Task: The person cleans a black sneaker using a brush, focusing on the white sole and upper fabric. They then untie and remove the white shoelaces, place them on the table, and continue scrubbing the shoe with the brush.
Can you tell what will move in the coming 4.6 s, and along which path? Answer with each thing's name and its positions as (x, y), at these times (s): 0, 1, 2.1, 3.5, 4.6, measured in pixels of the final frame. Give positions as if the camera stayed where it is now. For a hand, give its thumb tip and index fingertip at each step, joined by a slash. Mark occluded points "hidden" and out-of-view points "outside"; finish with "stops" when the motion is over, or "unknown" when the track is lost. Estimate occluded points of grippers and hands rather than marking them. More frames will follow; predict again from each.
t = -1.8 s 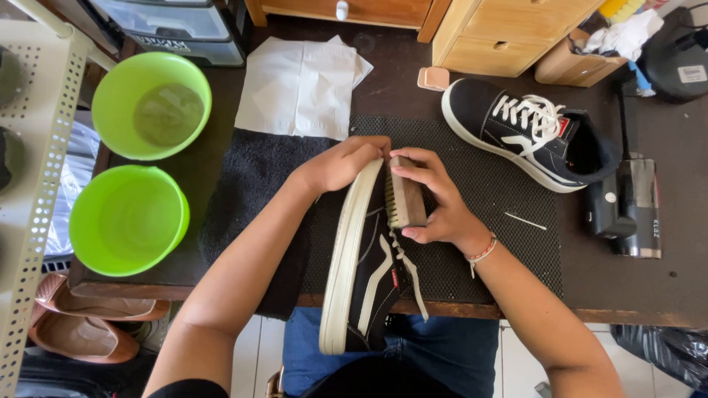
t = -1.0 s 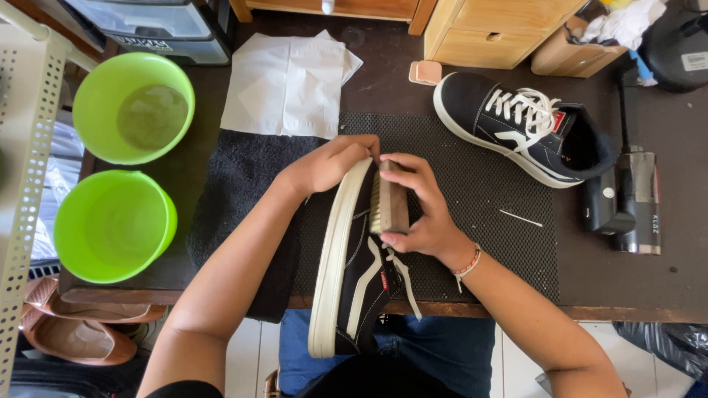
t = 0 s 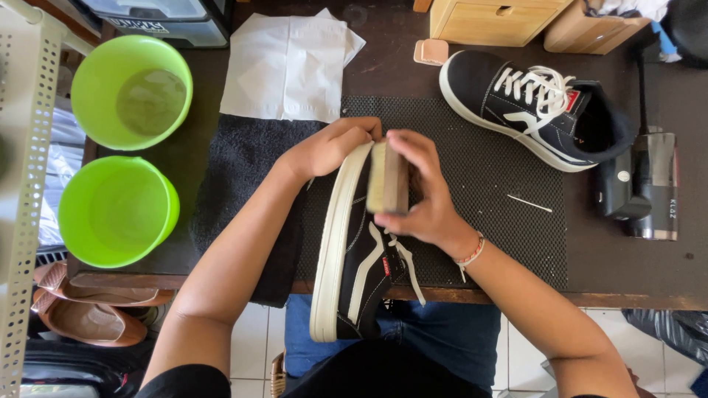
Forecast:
black sneaker with white sole: (350, 243) (351, 245) (314, 229) (302, 236) (325, 239)
wooden shoe brush: (388, 179) (411, 141) (434, 148) (324, 261) (410, 198)
white shoelace: (399, 250) (390, 234) (296, 213) (295, 211) (323, 220)
left hand: (367, 135)/(371, 151) (372, 135)/(367, 137) (373, 126)/(386, 145) (375, 129)/(371, 152) (383, 140)/(375, 160)
right hand: (370, 222)/(394, 140) (401, 156)/(419, 112) (473, 173)/(433, 115) (311, 312)/(325, 231) (387, 225)/(416, 167)

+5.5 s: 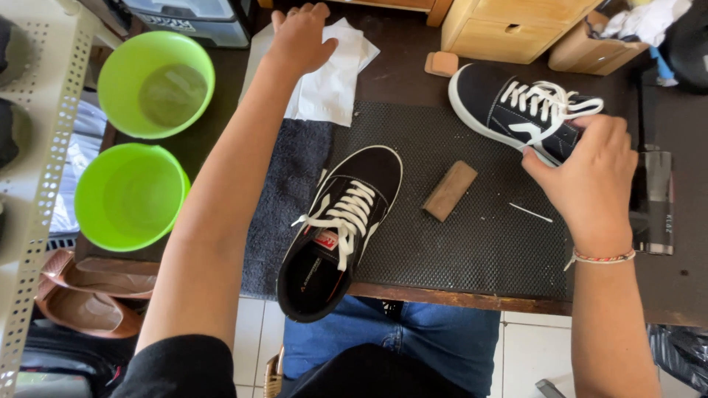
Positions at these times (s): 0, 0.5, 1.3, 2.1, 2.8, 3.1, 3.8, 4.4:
black sneaker with white sole: (338, 230) (338, 230) (338, 230) (338, 230) (347, 232) (355, 235) (408, 200) (406, 196)
black sneaker with white sole: (525, 113) (550, 115) (410, 35) (402, 66) stops
wooden shoe brush: (449, 190) (449, 190) (449, 190) (459, 190) (453, 184) (459, 182) (466, 177) (453, 137)
white tissue paper: (323, 77) (321, 77) (349, 31) (338, 70) stops
white shoelace: (346, 213) (346, 213) (346, 213) (346, 213) (357, 218) (356, 221) (414, 181) (411, 181)
left hand: (335, 39)/(324, 17) (331, 32)/(324, 28) (287, 5)/(278, 3) (351, 140)/(336, 141) (387, 163)/(362, 167) (393, 156)/(374, 168) (414, 120)/(419, 103) (396, 105)/(411, 92)
right hand: (533, 153)/(579, 128) (563, 154)/(591, 137) (376, 74)/(373, 78) (442, 206)/(469, 144) (433, 222)/(465, 144) (439, 217)/(471, 145) (460, 228)/(477, 131) (447, 169)/(472, 104)

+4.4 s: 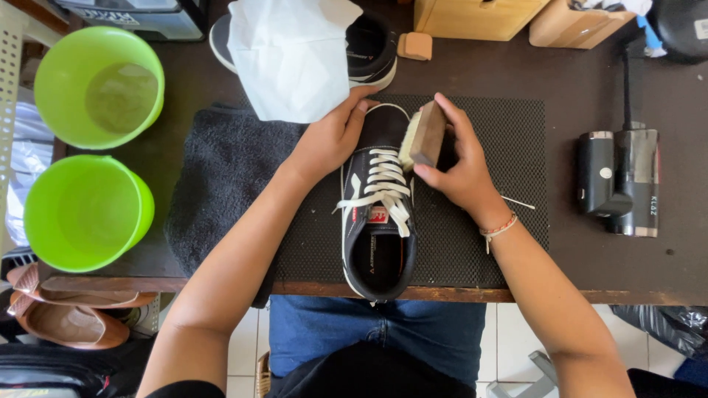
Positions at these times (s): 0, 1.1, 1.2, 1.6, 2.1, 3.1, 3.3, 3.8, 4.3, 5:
black sneaker with white sole: (377, 201) (379, 212) (376, 214) (376, 211) (374, 210) (372, 215) (374, 211) (373, 217) (375, 234) (368, 228)
wooden shoe brush: (424, 136) (438, 133) (459, 122) (469, 123) (455, 159) (449, 189) (491, 183) (517, 177) (476, 280) (418, 224)
white shoelace: (383, 184) (389, 196) (388, 197) (385, 191) (382, 190) (379, 196) (379, 192) (378, 200) (381, 211) (370, 204)
left hand: (362, 102)/(378, 86) (382, 123)/(392, 104) (379, 122)/(392, 105) (372, 118)/(387, 105) (372, 124)/(385, 108) (390, 134)/(407, 125) (385, 119)/(394, 98) (390, 120)/(399, 111) (374, 230)/(365, 173) (349, 245)/(348, 188)
right hand: (419, 170)/(444, 96) (454, 153)/(463, 92) (484, 141)/(483, 86) (476, 135)/(498, 85) (467, 187)/(483, 111) (451, 208)/(467, 150) (480, 201)/(518, 144) (502, 184)/(537, 135) (451, 290)/(496, 192) (414, 227)/(443, 162)

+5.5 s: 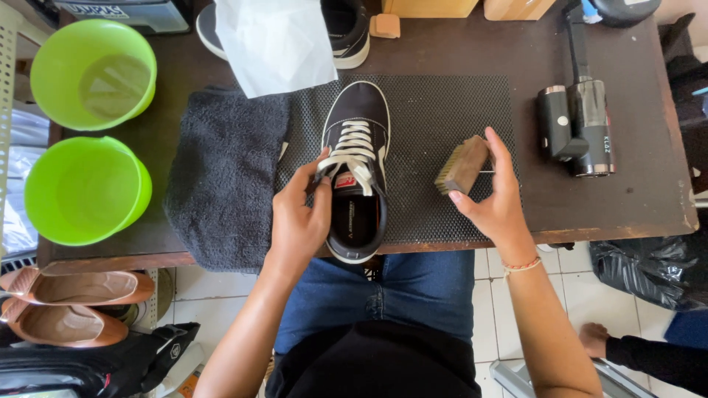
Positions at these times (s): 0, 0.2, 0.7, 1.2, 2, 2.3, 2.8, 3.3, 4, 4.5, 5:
black sneaker with white sole: (355, 171) (359, 166) (377, 167) (369, 163) (376, 171) (377, 172) (378, 173) (380, 172) (385, 169) (385, 169) (373, 168)
wooden shoe brush: (462, 166) (477, 163) (479, 168) (403, 191) (474, 132) stops
white shoelace: (353, 151) (352, 144) (379, 148) (361, 144) (382, 152) (381, 157) (380, 162) (393, 158) (400, 147) (396, 140) (383, 142)
left hand: (322, 180)/(328, 156) (321, 177)/(329, 158) (352, 176)/(354, 154) (332, 178)/(338, 162) (358, 165)/(357, 171) (335, 169)/(347, 180) (319, 160)/(350, 161) (380, 176)/(378, 169) (319, 121)/(350, 150) (131, 178)/(181, 212) (375, 208)/(337, 169)
right hand: (449, 192)/(492, 129) (463, 187)/(502, 130) (465, 197)/(502, 128) (400, 237)/(415, 139) (380, 205)/(394, 154) (386, 190)/(389, 155) (384, 185)/(397, 175) (438, 165)/(461, 160) (553, 119)/(533, 150) (683, 257)/(665, 247) (389, 194)/(418, 199)

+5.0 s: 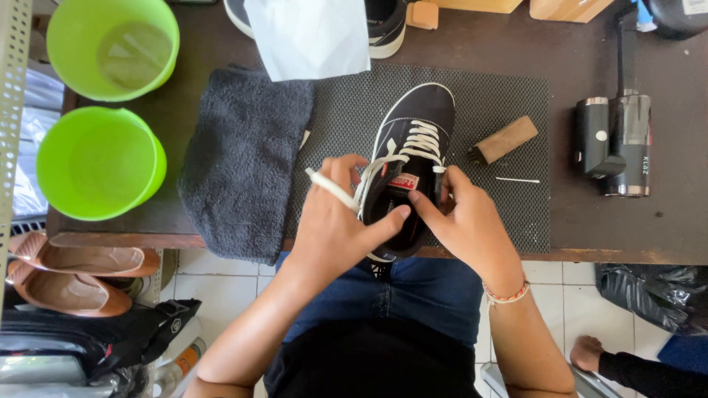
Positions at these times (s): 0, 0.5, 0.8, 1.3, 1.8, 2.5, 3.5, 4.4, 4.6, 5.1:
black sneaker with white sole: (404, 169) (419, 157) (424, 146) (416, 159) stops
white shoelace: (418, 144) (449, 158) (459, 157) (433, 153) (425, 142) (431, 146) (421, 145) (423, 128) (421, 127) (432, 126)
left hand: (402, 213)/(365, 167) (416, 225)/(400, 183) (447, 274)/(434, 271) (339, 210)/(332, 230) (376, 176)/(355, 179) (419, 276)/(408, 274) (409, 150)/(407, 150) (406, 135)/(393, 142) (398, 128)/(384, 137) (403, 110)/(376, 126)
right hand: (414, 197)/(445, 206) (466, 189)/(458, 188) (472, 199)/(468, 181) (458, 195)/(459, 192) (473, 188)/(471, 206) (432, 283)/(437, 293) (442, 152)/(442, 150) (457, 145)/(483, 136) (459, 137)/(490, 133) (472, 117)/(489, 119)

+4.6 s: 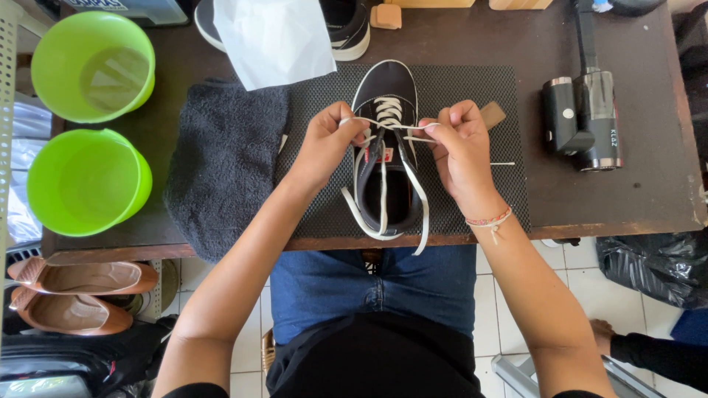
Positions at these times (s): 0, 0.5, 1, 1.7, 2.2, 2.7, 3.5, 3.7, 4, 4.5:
white shoelace: (388, 119) (397, 117) (399, 118) (403, 122) (401, 118) (402, 114) (396, 122) (398, 114) stops
left hand: (366, 122)/(354, 133) (366, 104)/(342, 122) (332, 91)/(316, 121) (292, 100)/(259, 130) (305, 182)/(304, 134) (389, 114)/(387, 118) (382, 110)/(377, 121) (399, 119)/(394, 116) (397, 126)/(384, 127) (390, 109)/(382, 124)
right hand: (427, 126)/(456, 119) (436, 105)/(452, 106) (463, 106)/(475, 122) (536, 105)/(560, 139) (497, 160)/(490, 187) (414, 118)/(416, 116) (402, 128)/(411, 123) (399, 119)/(408, 120) (416, 116)/(418, 123) (418, 115)/(417, 119)

